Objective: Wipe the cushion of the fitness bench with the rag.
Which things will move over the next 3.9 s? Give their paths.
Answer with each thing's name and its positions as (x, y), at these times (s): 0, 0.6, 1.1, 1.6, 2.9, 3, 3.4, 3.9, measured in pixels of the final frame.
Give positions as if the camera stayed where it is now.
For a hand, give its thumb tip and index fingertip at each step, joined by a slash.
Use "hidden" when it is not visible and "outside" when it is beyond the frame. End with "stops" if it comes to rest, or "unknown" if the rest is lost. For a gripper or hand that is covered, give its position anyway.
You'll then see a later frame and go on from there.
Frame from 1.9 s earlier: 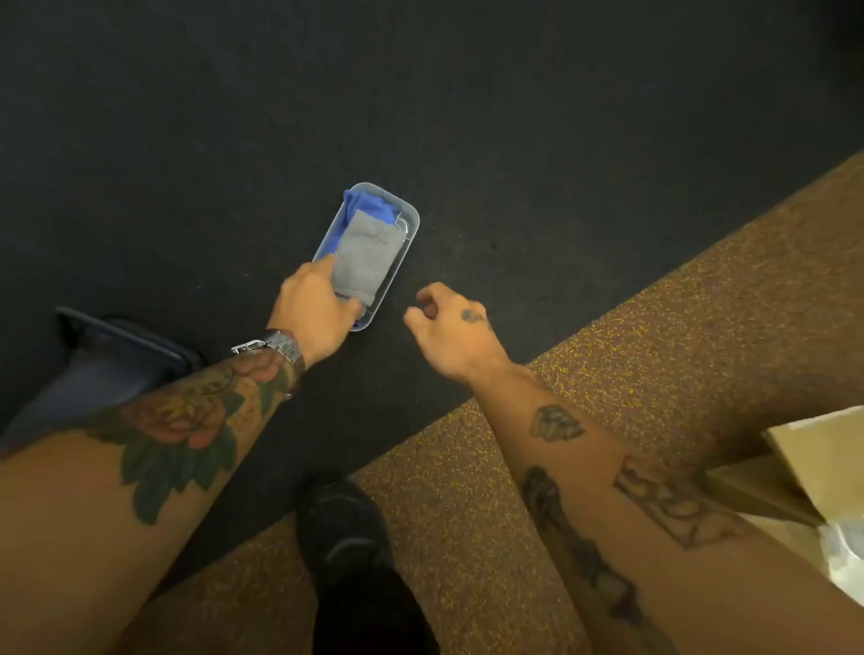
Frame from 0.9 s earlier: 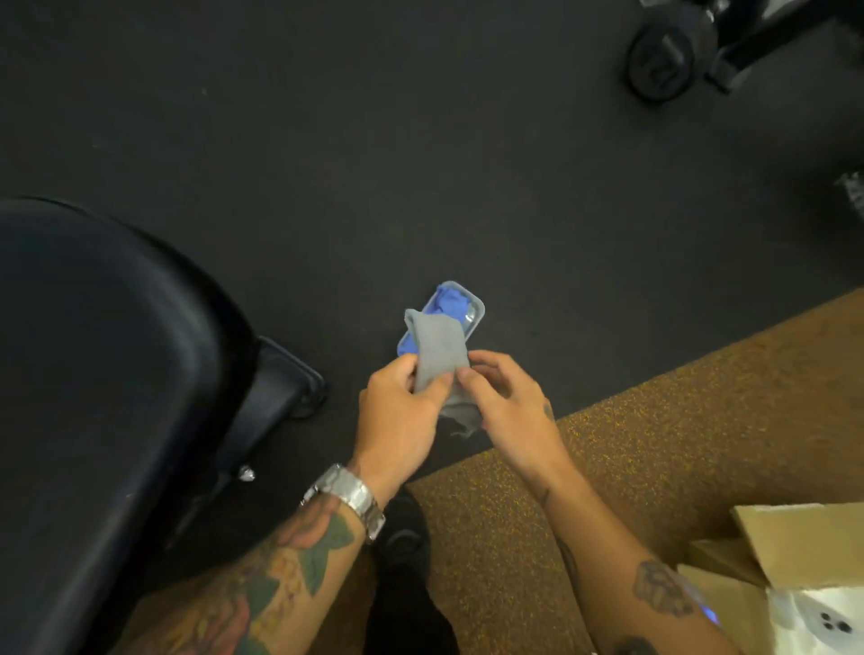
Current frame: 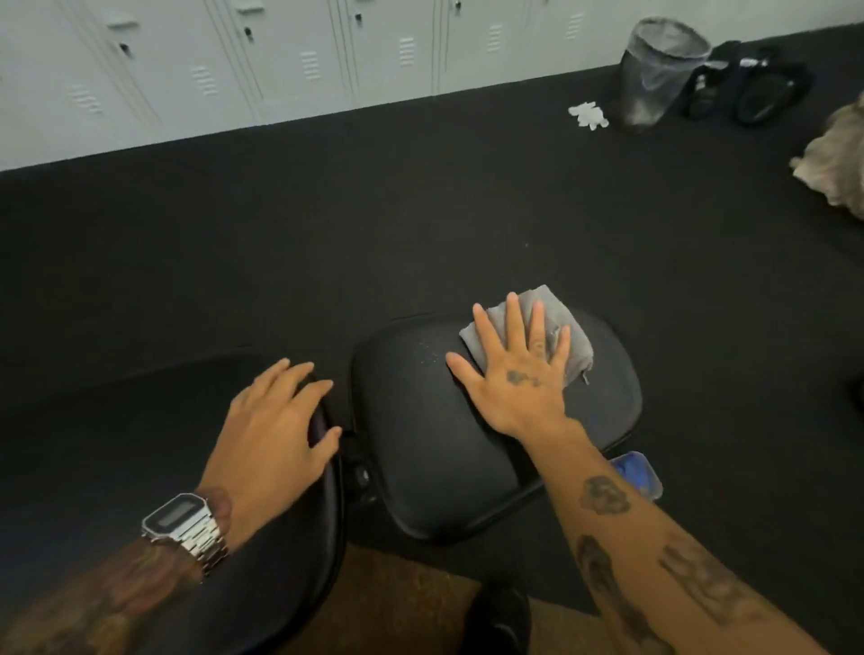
gray rag: (529, 338) (528, 421) (434, 335) (501, 461) (571, 341) (550, 322) (378, 372) (549, 426)
left hand: (337, 434)/(327, 385) (291, 491)/(282, 444) stops
right hand: (457, 349)/(481, 303) (488, 465)/(485, 408) (397, 365)/(391, 324) (472, 504)/(460, 448) (546, 350)/(555, 312) (513, 323)/(519, 294) (342, 421)/(338, 386) (515, 455)/(514, 403)

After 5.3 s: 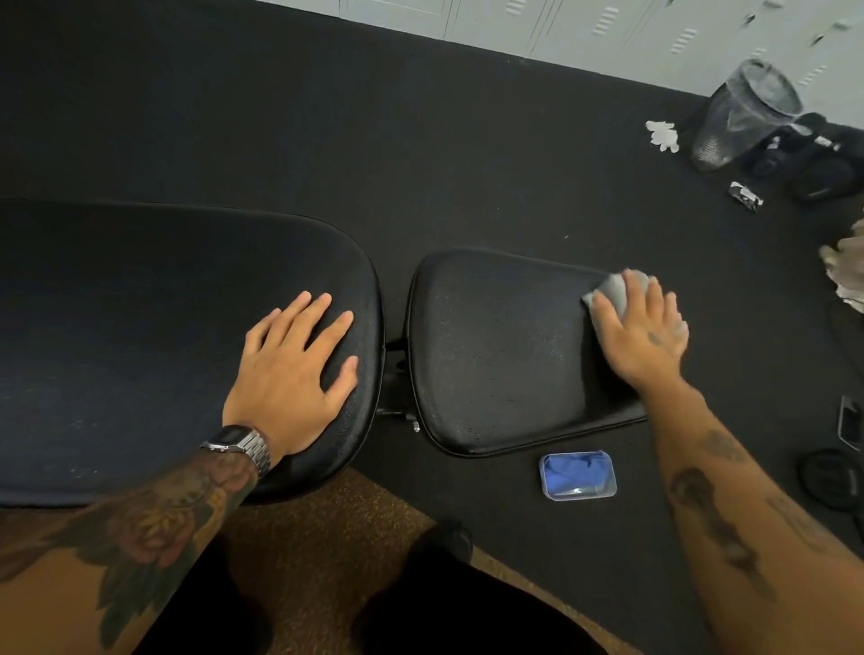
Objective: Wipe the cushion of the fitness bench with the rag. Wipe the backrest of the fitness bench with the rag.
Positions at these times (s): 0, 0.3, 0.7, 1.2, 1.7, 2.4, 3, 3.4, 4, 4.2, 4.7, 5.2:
gray rag: (629, 304) (483, 271) (494, 393) (618, 295) (453, 347) (561, 291) (294, 401) (304, 240) (329, 339) (308, 263) (101, 361) (319, 301)
left hand: (348, 360)/(341, 317) (347, 359)/(340, 316) (346, 360)/(339, 317) (345, 358)/(339, 314) (347, 359)/(340, 315) (346, 361)/(340, 315) (93, 361)/(76, 313) (90, 359)/(76, 308) (82, 359)/(70, 309) (83, 359)/(71, 309) outside outside
right hand: (601, 297)/(624, 275) (435, 284)/(448, 244) (460, 418)/(462, 365) (585, 287)/(600, 260) (414, 374)/(416, 326) (555, 267)/(551, 241) (261, 445)/(240, 390) (274, 253)/(289, 208) (306, 365)/(314, 319) (272, 273)/(300, 230) (47, 416)/(44, 357) (280, 321)/(309, 290)

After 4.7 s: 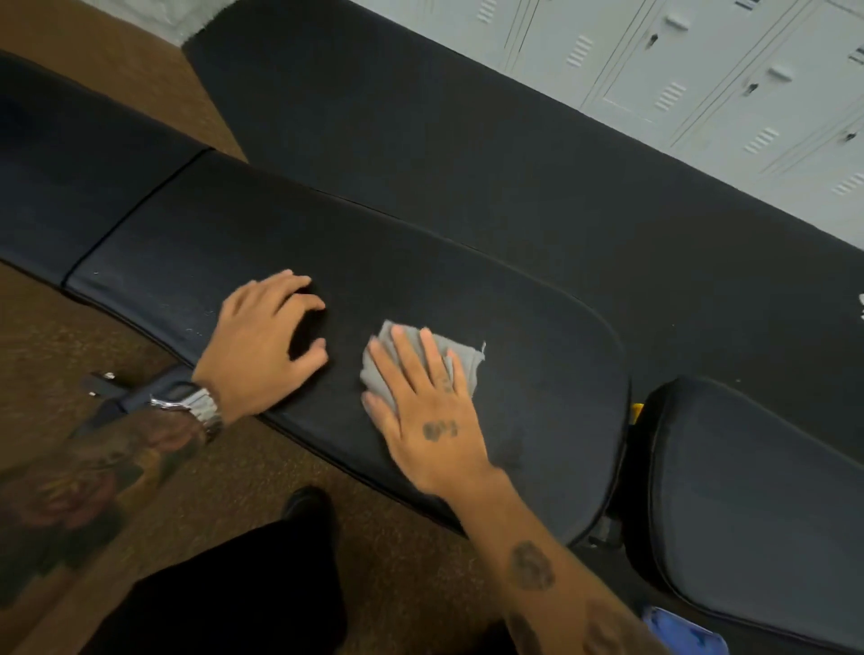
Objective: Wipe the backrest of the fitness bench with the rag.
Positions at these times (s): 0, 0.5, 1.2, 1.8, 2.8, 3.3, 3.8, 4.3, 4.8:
gray rag: (420, 369) (591, 387) (294, 361) (514, 308) (463, 292) (165, 222) (303, 349) (322, 203) (192, 317)
left hand: (321, 344)/(317, 311) (287, 346)/(287, 304) (158, 356)/(155, 290) (166, 368)/(154, 297) (74, 314)/(77, 299) outside/(79, 299) outside/(74, 303) outside/(66, 299) outside/(59, 315)
right hand: (374, 398)/(381, 347) (561, 395)/(571, 369) (248, 396)/(247, 341) (473, 304)/(499, 272) (428, 291)/(451, 258) (115, 244)/(123, 197) (276, 380)/(273, 327) (277, 198)/(303, 174) (165, 354)/(150, 295)

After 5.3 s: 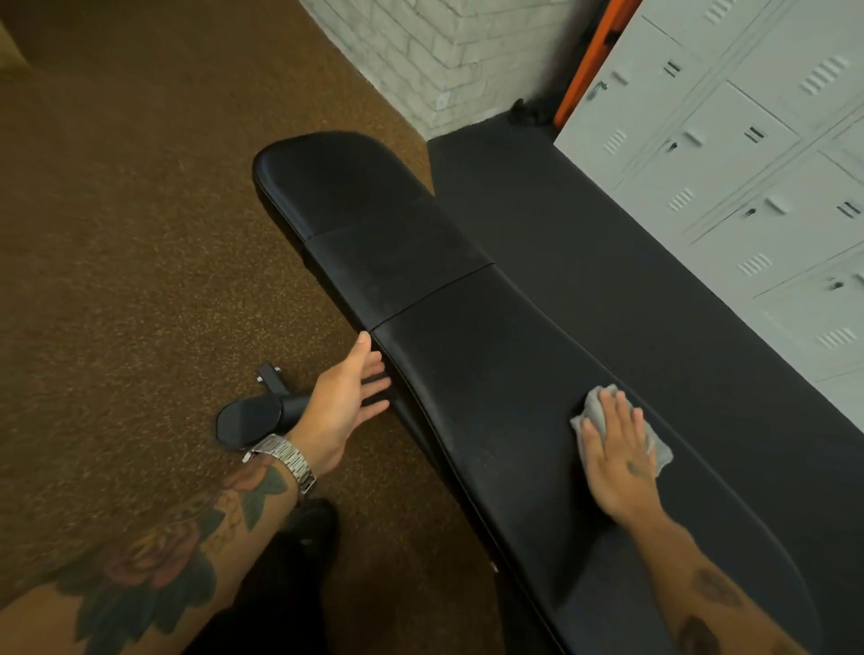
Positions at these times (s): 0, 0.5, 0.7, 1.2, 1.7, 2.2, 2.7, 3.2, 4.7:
gray rag: (618, 431) (468, 251) (415, 235) (446, 256) (361, 230) (412, 199) (301, 186) (384, 153) (348, 144)
left hand: (369, 336)/(382, 354) (310, 261)/(329, 281) (292, 240)/(316, 266) (279, 213)/(307, 251) (278, 211)/(307, 252) (253, 170)/(277, 210) (221, 156)/(265, 194) (226, 151)/(264, 186) (230, 175)/(271, 208)
right hand: (590, 424)/(608, 392) (452, 236)/(459, 221) (384, 234)/(388, 212) (423, 264)/(430, 240) (328, 235)/(329, 210) (390, 204)/(396, 185) (277, 205)/(270, 165) (369, 146)/(382, 135) (324, 122)/(327, 126)

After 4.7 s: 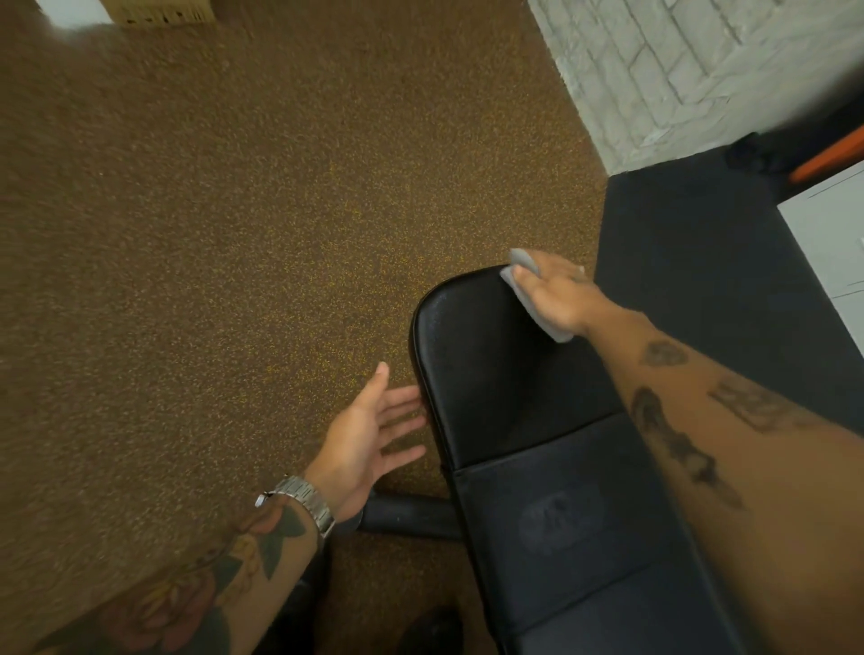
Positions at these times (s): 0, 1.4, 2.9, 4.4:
gray rag: (540, 293) (603, 360) (580, 329) outside
left hand: (387, 367)/(422, 393) (385, 376)/(419, 394) (394, 417)/(430, 447) (483, 618)/(488, 616)
right hand: (520, 265)/(519, 251) (597, 328)/(600, 322) (572, 318)/(590, 291) outside

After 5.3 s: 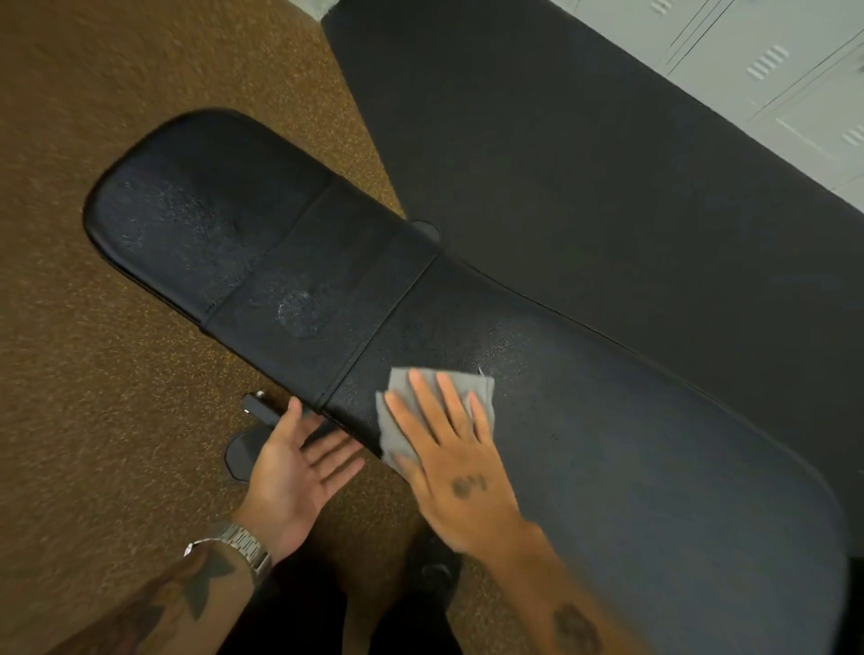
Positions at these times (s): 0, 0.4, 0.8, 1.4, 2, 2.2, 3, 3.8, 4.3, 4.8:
gray rag: (435, 416) (610, 401) (466, 360) (780, 544) (620, 472) (682, 586) (631, 474) (704, 412) (676, 576) outside
left hand: (303, 400)/(336, 407) (321, 412)/(352, 420) (371, 444)/(376, 443) (533, 450)/(537, 380) (669, 402)/(624, 341) (689, 408)/(635, 346) (687, 379)/(638, 352) (635, 308)/(594, 320) (614, 374)/(600, 345) outside
right hand: (404, 448)/(397, 395) (581, 417)/(586, 368) (426, 387)/(431, 334) (743, 542)/(759, 505) (582, 485)/(598, 433) (643, 596)/(664, 543) (597, 483)/(611, 434) (662, 400)/(686, 371) (643, 593)/(653, 532) outside

